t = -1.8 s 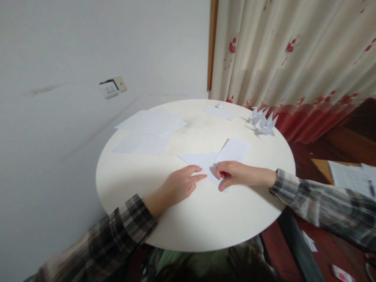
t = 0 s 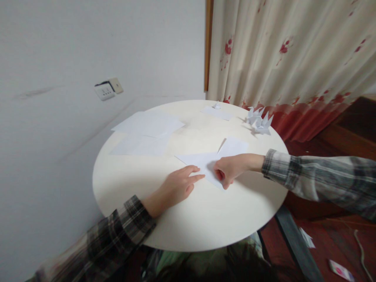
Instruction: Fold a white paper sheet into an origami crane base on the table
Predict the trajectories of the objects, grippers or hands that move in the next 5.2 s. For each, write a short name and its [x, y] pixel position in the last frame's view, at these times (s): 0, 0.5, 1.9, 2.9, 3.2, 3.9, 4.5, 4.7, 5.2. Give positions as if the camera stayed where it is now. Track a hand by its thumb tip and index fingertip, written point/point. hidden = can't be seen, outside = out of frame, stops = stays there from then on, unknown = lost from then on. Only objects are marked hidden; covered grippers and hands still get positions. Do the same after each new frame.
partly folded white paper sheet: [217, 164] [216, 163] [216, 163] [216, 163] [215, 163] [215, 164] [210, 163] stops
left hand: [188, 182]/[204, 177] [187, 182]/[204, 176] [187, 181]/[203, 175] [187, 182]/[203, 176] [187, 182]/[203, 176] [188, 183]/[203, 177] [196, 190]/[207, 182] [195, 181]/[206, 183] [199, 181]/[209, 179]
right hand: [227, 190]/[223, 182] [226, 192]/[222, 182] [225, 194]/[221, 183] [228, 189]/[223, 178] [229, 184]/[227, 175] [234, 173]/[234, 166] [213, 170]/[207, 160] [213, 173]/[206, 161] [216, 177]/[206, 164]

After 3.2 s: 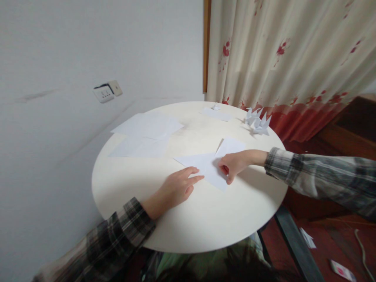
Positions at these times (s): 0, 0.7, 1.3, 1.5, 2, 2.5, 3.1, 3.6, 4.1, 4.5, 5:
left hand: [187, 184]/[203, 177] [188, 185]/[203, 178] [197, 192]/[207, 184] [196, 183]/[206, 185] [200, 183]/[209, 180] [199, 174]/[209, 171] [200, 174]/[209, 170] [202, 173]/[210, 169] [222, 160]/[217, 162] [225, 160]/[227, 158] [225, 160]/[229, 159]
right hand: [230, 186]/[228, 176] [234, 174]/[234, 167] [213, 172]/[208, 161] [214, 175]/[207, 163] [217, 179]/[206, 165] [215, 191]/[206, 184] [215, 194]/[206, 187] [217, 194]/[206, 188] [219, 194]/[206, 187] [238, 177]/[227, 173] [232, 178]/[223, 171]

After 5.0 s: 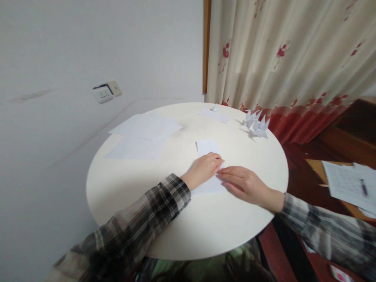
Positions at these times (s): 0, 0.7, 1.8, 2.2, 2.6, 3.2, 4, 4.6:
partly folded white paper sheet: [206, 169] [206, 170] [207, 170] [206, 170] [206, 170] [206, 171] [206, 170] [200, 175]
left hand: [220, 166]/[224, 164] [220, 165]/[224, 163] [220, 164]/[224, 163] [220, 164]/[224, 162] [220, 164]/[224, 163] [219, 166]/[224, 163] [218, 165]/[222, 161] [213, 172]/[216, 169]
right hand: [226, 185]/[217, 178] [213, 199]/[203, 193] unknown

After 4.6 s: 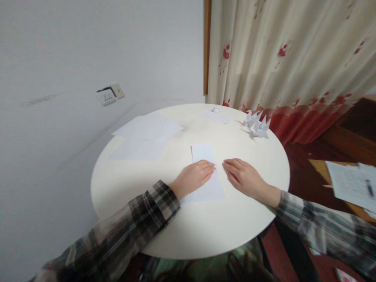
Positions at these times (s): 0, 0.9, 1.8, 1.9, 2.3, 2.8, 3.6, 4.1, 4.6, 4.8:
left hand: [213, 172]/[217, 169] [194, 193]/[202, 190] [194, 196]/[201, 195] [194, 197]/[201, 196] [195, 197]/[201, 195] [195, 198]/[202, 197] [195, 198]/[202, 197] [211, 186]/[210, 184] stops
right hand: [229, 173]/[222, 166] [225, 186]/[214, 180] [224, 200]/[211, 185] [223, 197]/[211, 186] [223, 196]/[212, 184] [223, 196]/[212, 185] [223, 192]/[213, 186] [221, 182]/[213, 183] [221, 191]/[210, 182] [222, 194]/[210, 181]

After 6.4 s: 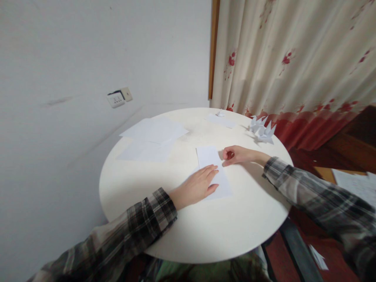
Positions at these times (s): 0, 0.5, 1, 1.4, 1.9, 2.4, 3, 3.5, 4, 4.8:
right hand: [223, 166]/[223, 160] [223, 167]/[224, 161] [219, 156]/[221, 153] [217, 156]/[219, 152] [214, 150]/[218, 147] [216, 150]/[216, 147] [224, 167]/[220, 166] [231, 180]/[224, 178] [235, 188]/[226, 184] [239, 197]/[228, 190]

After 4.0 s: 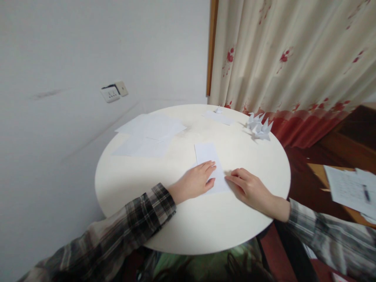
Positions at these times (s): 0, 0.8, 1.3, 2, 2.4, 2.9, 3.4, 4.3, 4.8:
right hand: [233, 183]/[224, 179] [236, 191]/[226, 185] [241, 203]/[229, 197] [227, 181]/[220, 175] [221, 169]/[217, 162] [218, 162]/[216, 157] [216, 158]/[214, 153] [216, 160]/[214, 154] [214, 154]/[213, 149]

